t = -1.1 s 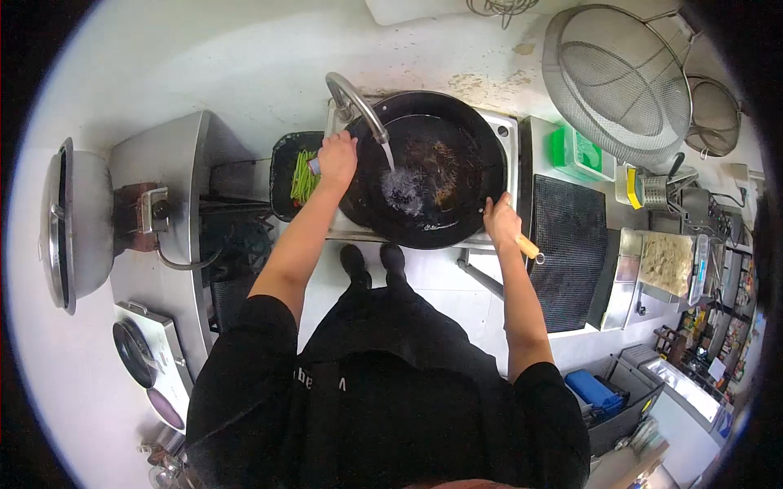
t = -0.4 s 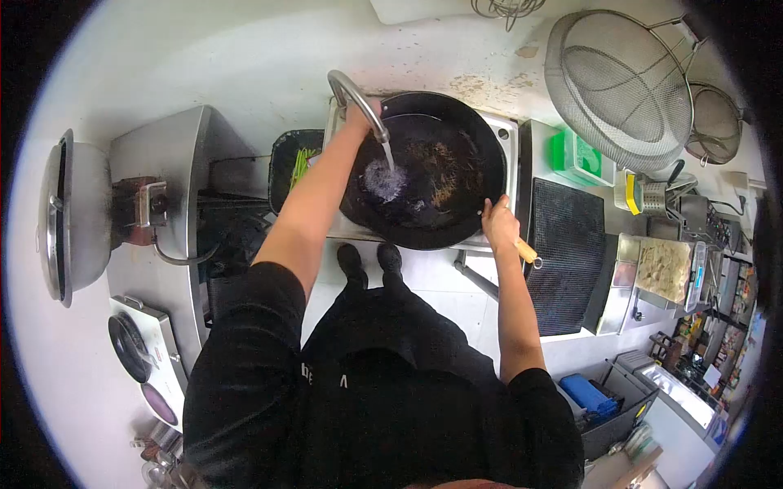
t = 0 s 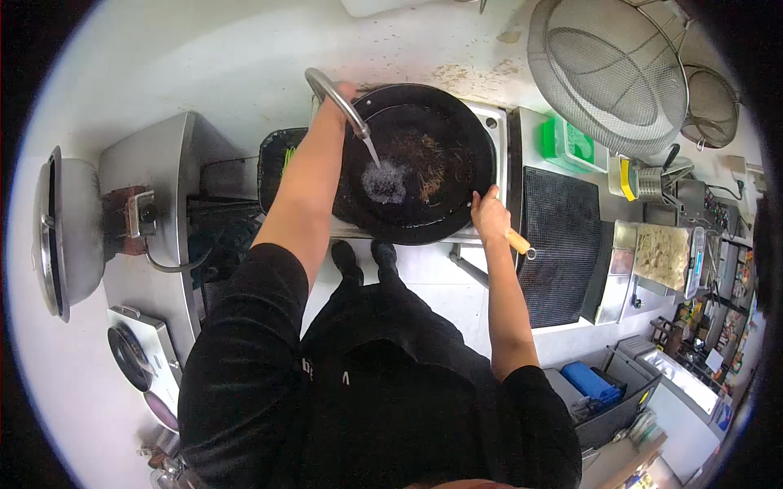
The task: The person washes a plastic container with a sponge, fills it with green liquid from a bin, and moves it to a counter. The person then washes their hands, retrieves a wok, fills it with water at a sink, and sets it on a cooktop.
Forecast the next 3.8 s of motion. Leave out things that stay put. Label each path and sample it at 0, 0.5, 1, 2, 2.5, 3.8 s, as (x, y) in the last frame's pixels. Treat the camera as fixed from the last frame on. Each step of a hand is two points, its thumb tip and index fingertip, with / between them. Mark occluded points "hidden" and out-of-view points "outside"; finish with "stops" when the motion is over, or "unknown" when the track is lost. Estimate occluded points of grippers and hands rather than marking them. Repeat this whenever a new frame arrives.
curved steel faucet: (336, 97) (336, 97) (335, 97) (337, 98) (336, 98) (322, 85)
left hand: (351, 89)/(351, 92) (345, 94)/(347, 97) (349, 86)/(353, 85) (350, 94)/(356, 97) (350, 97)/(350, 99) (339, 142)/(324, 143)

